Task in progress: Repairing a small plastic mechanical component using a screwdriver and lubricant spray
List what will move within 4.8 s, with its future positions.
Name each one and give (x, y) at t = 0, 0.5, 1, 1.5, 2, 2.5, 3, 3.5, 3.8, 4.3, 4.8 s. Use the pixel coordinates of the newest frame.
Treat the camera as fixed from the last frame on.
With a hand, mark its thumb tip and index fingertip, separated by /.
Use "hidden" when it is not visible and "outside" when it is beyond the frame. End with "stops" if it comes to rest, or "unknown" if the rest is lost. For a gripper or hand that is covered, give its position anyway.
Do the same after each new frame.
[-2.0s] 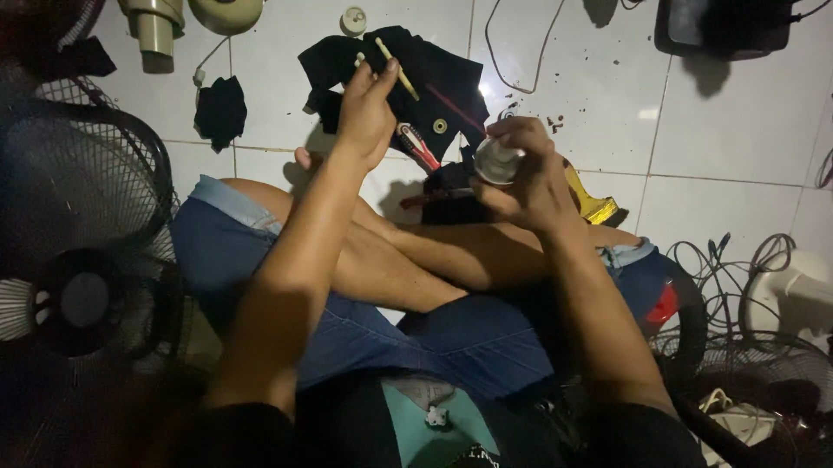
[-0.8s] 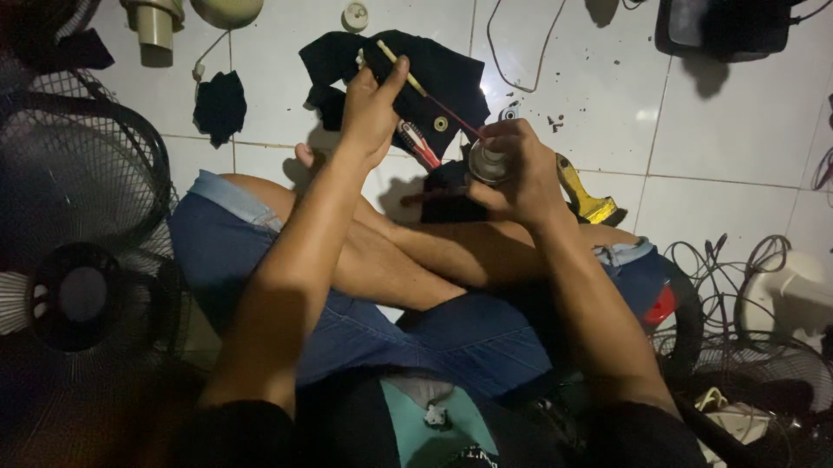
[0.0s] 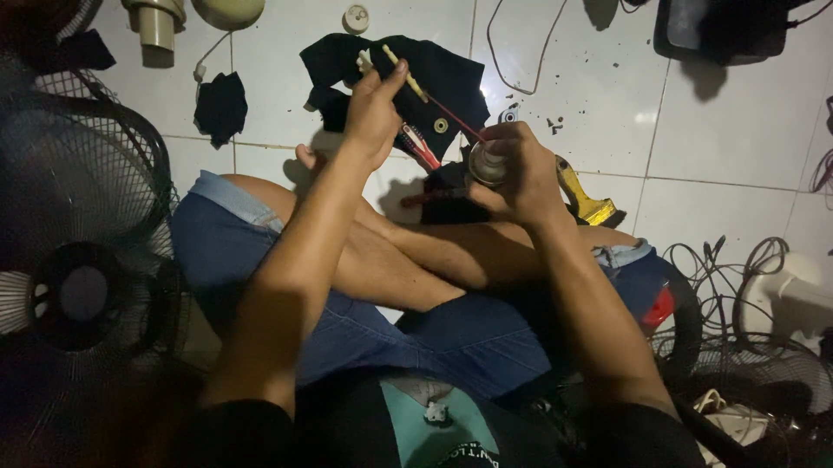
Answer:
red spray can with straw: (488, 166) (487, 165) (488, 161) (485, 161) (627, 109) (629, 136) (629, 147) (638, 147) stops
cream plastic shaft: (405, 73) (411, 81) (415, 84) (407, 77) (422, 85) (429, 93) (433, 103) (447, 114) (447, 104) (457, 102) (443, 95)
black wiping rag: (413, 99) (415, 103) (416, 105) (414, 102) (427, 105) (433, 112) (436, 116) (448, 123) (451, 130) (448, 123) (440, 109)
left hand: (404, 64)/(399, 70) (403, 71)/(398, 73) (410, 74)/(404, 76) (389, 99)/(407, 64) (414, 72)/(396, 91) (423, 84)/(423, 91) (428, 88)/(394, 112) (440, 107)/(439, 118) (461, 107)/(449, 117) (444, 134)/(437, 126) (456, 120)/(449, 111)
right hand: (472, 178)/(493, 148) (469, 178)/(488, 145) (466, 170)/(492, 140) (464, 178)/(481, 140) (646, 89)/(709, 55) (658, 110)/(690, 102) (680, 131)/(710, 124) (481, 108)/(456, 130) (471, 133)/(468, 142) (470, 125)/(466, 134) (458, 133)/(454, 137)

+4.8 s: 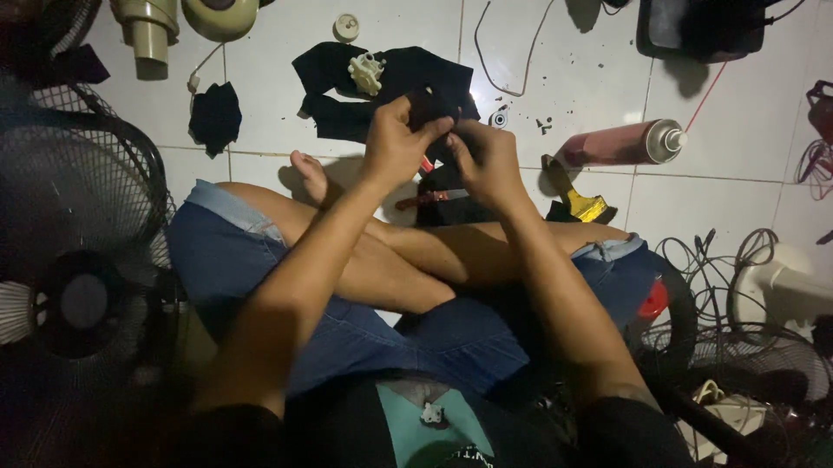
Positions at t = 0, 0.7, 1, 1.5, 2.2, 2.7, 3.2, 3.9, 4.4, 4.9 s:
cream plastic shaft: (433, 97) (445, 99) (436, 85) (433, 89) (431, 94) (430, 97) (444, 101) (418, 90) (434, 118) (424, 101)
black wiping rag: (431, 112) (437, 126) (436, 113) (440, 127) (435, 123) (440, 129) (444, 135) (431, 129) stops
left hand: (447, 122)/(439, 113) (425, 104)/(429, 104) (451, 120)/(453, 98) (431, 132)/(450, 119) (434, 125)/(413, 88) (430, 142)/(425, 102) (432, 126)/(422, 79) (429, 117)/(438, 114) (429, 120)/(436, 111) (413, 132)/(426, 126)
right hand: (448, 134)/(445, 139) (459, 118)/(454, 145) (450, 128)/(448, 138) (446, 153)/(432, 146) (450, 162)/(448, 114) (461, 174)/(456, 162) (467, 126)/(475, 157) (460, 131)/(455, 166) (464, 100)/(445, 135) (451, 137)/(446, 149)

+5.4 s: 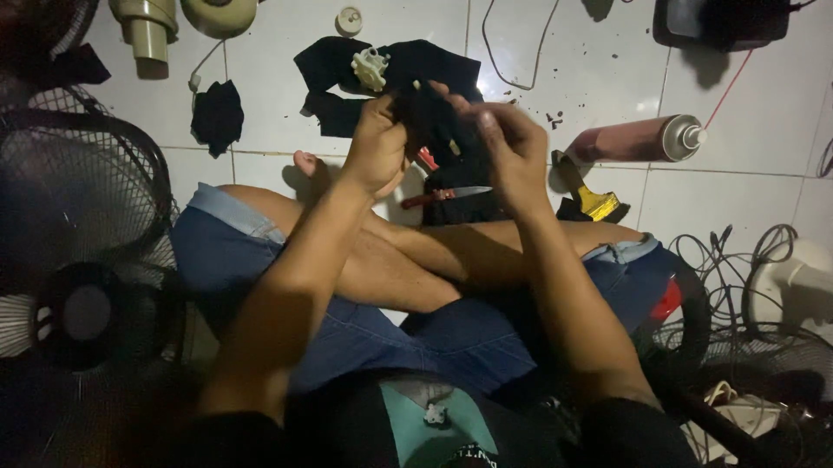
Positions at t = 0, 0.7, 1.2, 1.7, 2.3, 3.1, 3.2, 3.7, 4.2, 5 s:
cream plastic shaft: (437, 118) (452, 110) (432, 105) (456, 105) (424, 107) (450, 103) (438, 107) (436, 98) (433, 90) (431, 90)
left hand: (430, 113)/(445, 90) (417, 117)/(422, 102) (414, 145)/(425, 141) (432, 130)/(434, 123) (434, 144)/(445, 145) (410, 118)/(418, 100) (405, 113)/(432, 94) (450, 126)/(452, 100) (421, 133)/(424, 133) (431, 134)/(438, 128)
right hand: (480, 114)/(466, 112) (462, 133)/(476, 115) (460, 134)/(473, 120) (461, 133)/(477, 118) (459, 136)/(464, 129) (466, 125)/(469, 115) (454, 129)/(454, 120) (446, 139)/(440, 141) (462, 128)/(460, 121) (444, 141)/(453, 132)

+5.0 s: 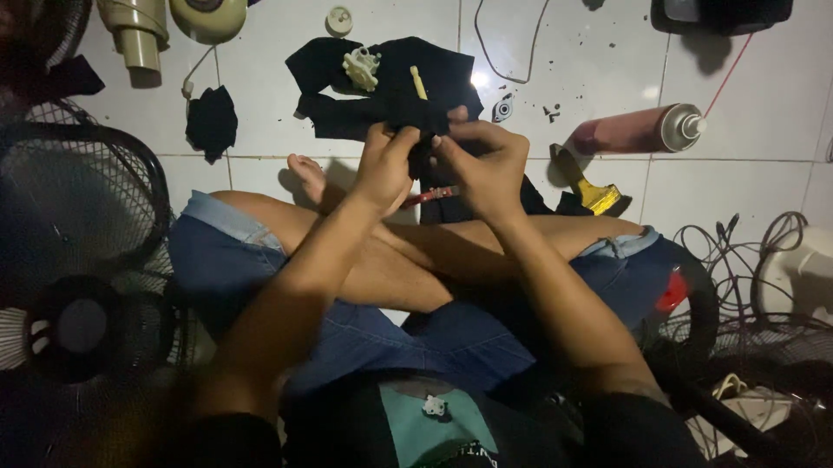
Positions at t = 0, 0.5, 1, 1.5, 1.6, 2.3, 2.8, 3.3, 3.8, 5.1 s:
cream plastic shaft: (420, 88) (435, 102) (437, 100) (429, 113) (430, 116) (402, 108) (399, 110) (430, 134) (429, 136) (436, 144)
black wiping rag: (416, 120) (415, 124) (416, 127) (389, 109) (395, 116) (381, 127) (378, 127) (399, 132) (402, 124) (403, 116)
red-handled knife: (436, 194) (436, 194) (436, 194) (436, 194) (436, 194) (419, 200) (497, 110) (549, 124) (550, 149) (555, 141)
left hand: (424, 133)/(431, 127) (423, 136)/(437, 126) (394, 117)/(420, 109) (417, 116)/(424, 96) (420, 118)/(429, 110) (389, 98)/(406, 83) (384, 102)/(406, 83) (415, 125)/(430, 101) (425, 126)/(439, 107) (427, 131)/(440, 113)
right hand: (436, 139)/(444, 130) (450, 130)/(448, 134) (457, 125)/(459, 124) (449, 139)/(454, 142) (446, 144)/(451, 145) (427, 187)/(425, 184) (496, 123)/(489, 124) (498, 134)/(538, 103) (476, 148)/(524, 128) (472, 134)/(489, 137)

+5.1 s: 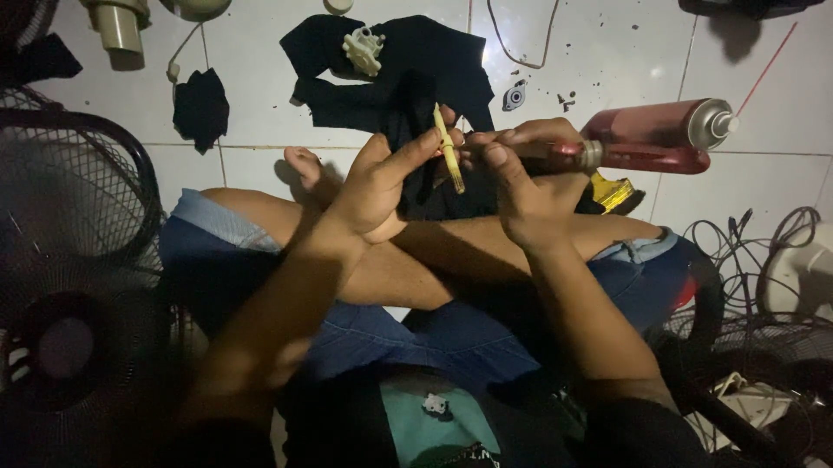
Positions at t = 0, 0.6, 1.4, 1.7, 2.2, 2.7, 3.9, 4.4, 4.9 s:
cream plastic shaft: (448, 148) (452, 150) (453, 152) (452, 152) (454, 152) (456, 152) (459, 158) (456, 158) (458, 171)
black wiping rag: (413, 117) (414, 115) (412, 116) (413, 115) (413, 115) (413, 115) (411, 121) (410, 121) (424, 139)
left hand: (439, 135)/(453, 113) (441, 137)/(455, 114) (441, 138)/(454, 115) (441, 139)/(453, 120) (443, 134)/(455, 121) (443, 135)/(450, 122) (447, 135)/(448, 124) (448, 137)/(447, 131) (466, 143)/(465, 138)

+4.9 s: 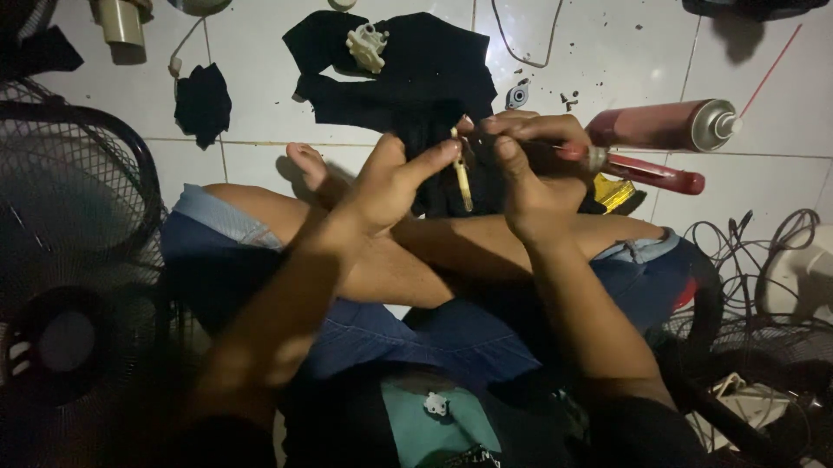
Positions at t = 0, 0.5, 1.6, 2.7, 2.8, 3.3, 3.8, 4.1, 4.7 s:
cream plastic shaft: (462, 169) (437, 166) (444, 158) (438, 145) (444, 138) (469, 175) (469, 173) (467, 169) (470, 176)
black wiping rag: (428, 137) (430, 124) (403, 119) (381, 120) (380, 121) (437, 149) (426, 141) (421, 145) (414, 150)
red-handled knife: (592, 159) (534, 199) (582, 164) (588, 137) (599, 129) (596, 166) (597, 202) (602, 203) (596, 227)
left hand: (470, 141)/(470, 135) (441, 133)/(446, 177) (431, 113)/(444, 113) (425, 112)/(425, 107) (424, 113)/(426, 118) (478, 174)/(478, 171) (475, 164)/(477, 148) (467, 154)/(474, 144) (465, 160)/(470, 165)
right hand: (500, 133)/(518, 138) (479, 160)/(468, 148) (476, 147)/(498, 147) (513, 124)/(525, 124) (529, 120)/(543, 120) (502, 131)/(526, 137) (484, 166)/(522, 166) (494, 165)/(518, 160) (491, 190)/(502, 180)

